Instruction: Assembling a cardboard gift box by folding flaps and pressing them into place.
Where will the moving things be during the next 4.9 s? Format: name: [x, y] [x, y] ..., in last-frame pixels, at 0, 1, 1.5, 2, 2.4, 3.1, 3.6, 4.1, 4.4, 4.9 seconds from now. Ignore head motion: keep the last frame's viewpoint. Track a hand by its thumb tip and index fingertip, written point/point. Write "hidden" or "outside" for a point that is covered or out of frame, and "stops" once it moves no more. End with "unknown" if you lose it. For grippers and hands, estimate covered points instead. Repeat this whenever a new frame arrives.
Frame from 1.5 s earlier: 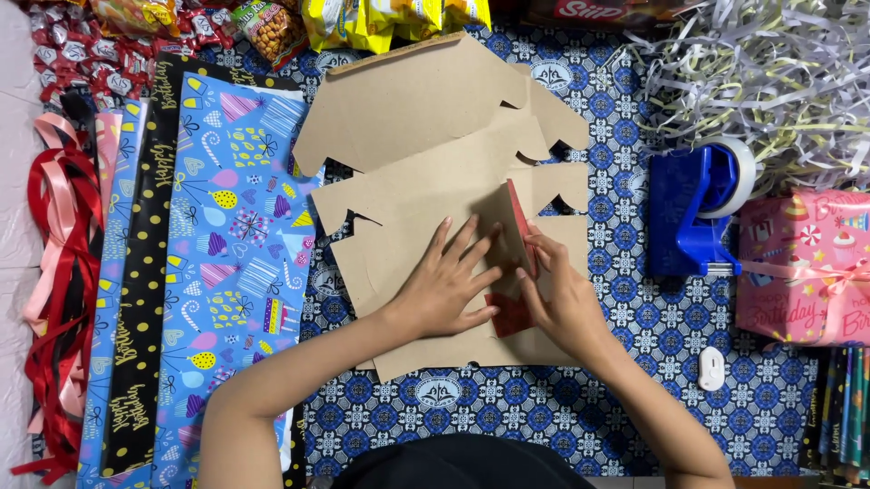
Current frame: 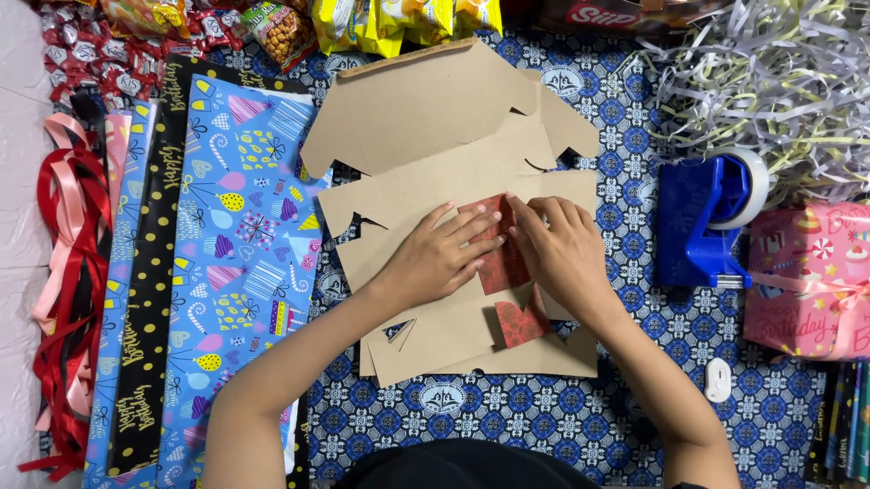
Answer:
right hand: [512, 229]/[514, 204] [518, 236]/[512, 215] [521, 247]/[517, 226] [525, 258]/[519, 239] [533, 270]/[523, 251] [538, 291]/[531, 273] [543, 306]/[536, 277] [540, 307]/[535, 278] [538, 269]/[528, 250] [520, 218]/[510, 205]

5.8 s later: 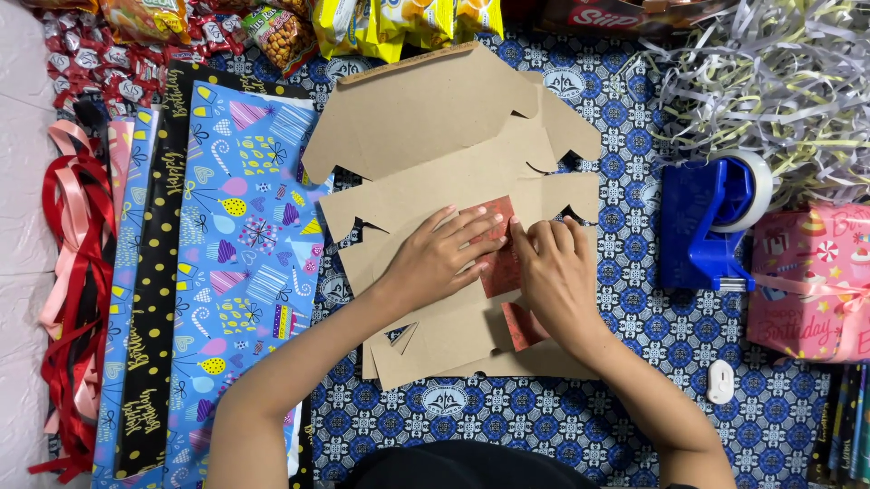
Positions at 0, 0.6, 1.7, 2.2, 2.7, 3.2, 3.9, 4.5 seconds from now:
right hand: [523, 247]/[515, 228] [528, 257]/[522, 238] [548, 298]/[533, 273] [548, 306]/[535, 282] [545, 307]/[537, 290] [528, 230]/[520, 212] [526, 237]/[516, 219] [530, 252]/[521, 232]

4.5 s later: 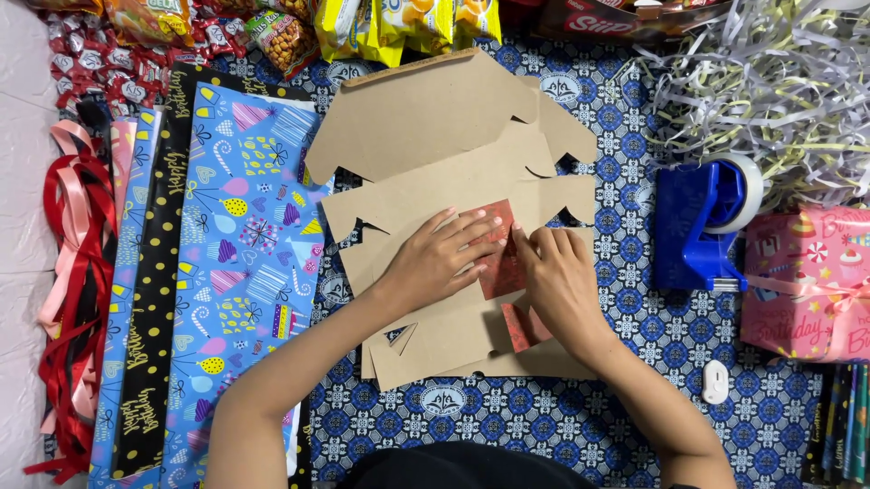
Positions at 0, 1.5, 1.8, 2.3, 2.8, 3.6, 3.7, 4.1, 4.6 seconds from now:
right hand: [528, 253]/[518, 234] [541, 302]/[533, 283] [550, 311]/[535, 281] [523, 223]/[515, 210] [529, 237]/[513, 216] [539, 273]/[520, 238] [541, 274]/[520, 238] [533, 281]/[523, 253] [539, 294]/[528, 270]

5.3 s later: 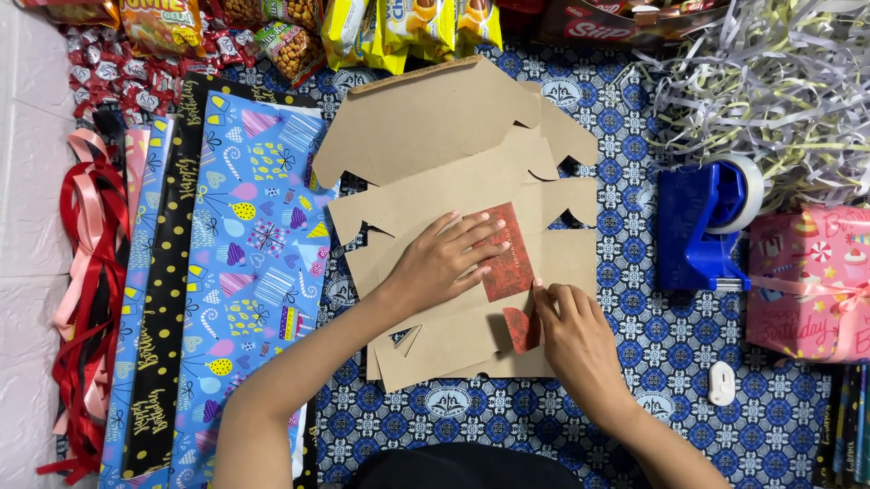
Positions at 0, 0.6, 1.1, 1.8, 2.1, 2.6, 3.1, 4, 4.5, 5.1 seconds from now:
flat cardboard gift box blank with red patterned flaps: [443, 227] [444, 227] [443, 227] [457, 267] stops
left hand: [488, 266]/[508, 244] [488, 265]/[508, 245] [493, 272]/[505, 246] [493, 293]/[513, 254] stops
right hand: [557, 320]/[540, 287] [556, 320]/[542, 286] [532, 298]/[534, 277] [581, 351]/[567, 332] [592, 285]/[590, 265] [568, 239]/[583, 201] [538, 255]/[540, 216] [501, 278]/[502, 242] [535, 238]/[527, 216] [532, 237]/[523, 209]

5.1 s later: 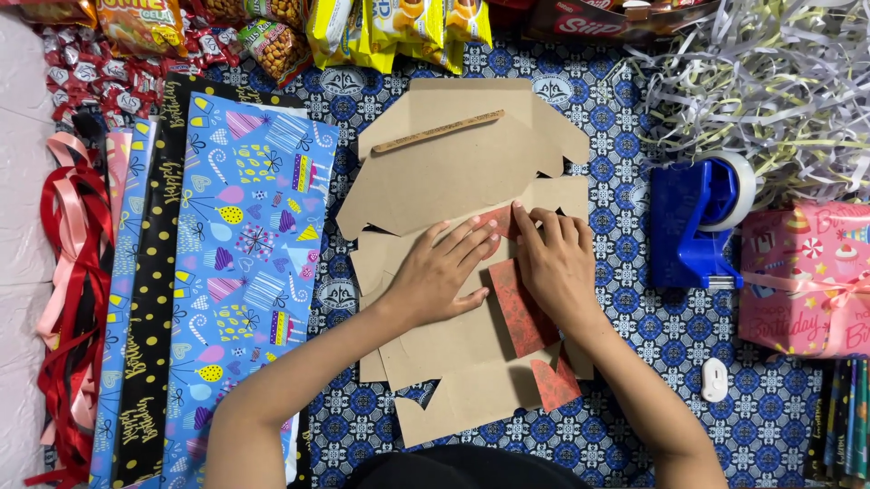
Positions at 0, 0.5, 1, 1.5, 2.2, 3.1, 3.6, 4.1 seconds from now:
right hand: [525, 236]/[516, 208] [528, 241]/[520, 219] [537, 253]/[529, 241] [540, 262]/[530, 248] [544, 275]/[536, 264] [561, 255]/[548, 238] [533, 227]/[519, 211] [534, 238]/[520, 220]

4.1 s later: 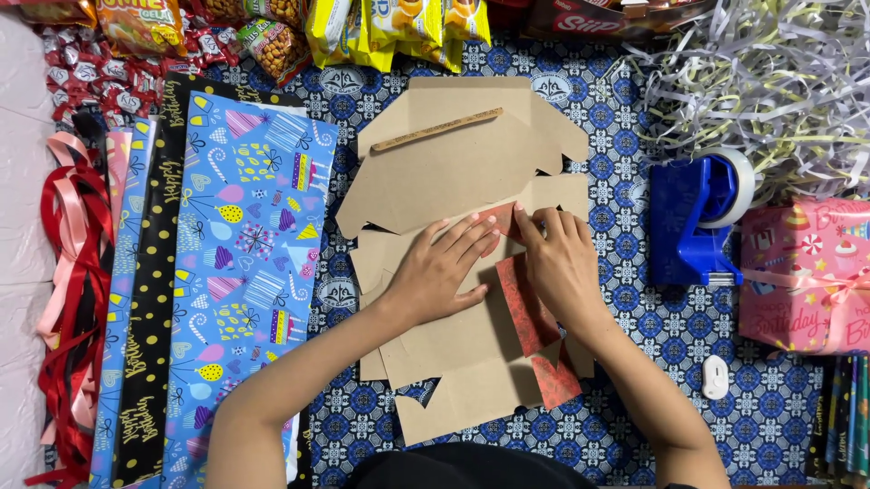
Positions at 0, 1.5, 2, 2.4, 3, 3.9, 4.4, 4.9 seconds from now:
right hand: [534, 236]/[520, 218] [542, 266]/[531, 254] [545, 267]/[536, 256] [529, 229]/[521, 214] [527, 236]/[519, 219] [539, 267]/[531, 247] [544, 272]/[534, 256] [530, 228]/[521, 213]

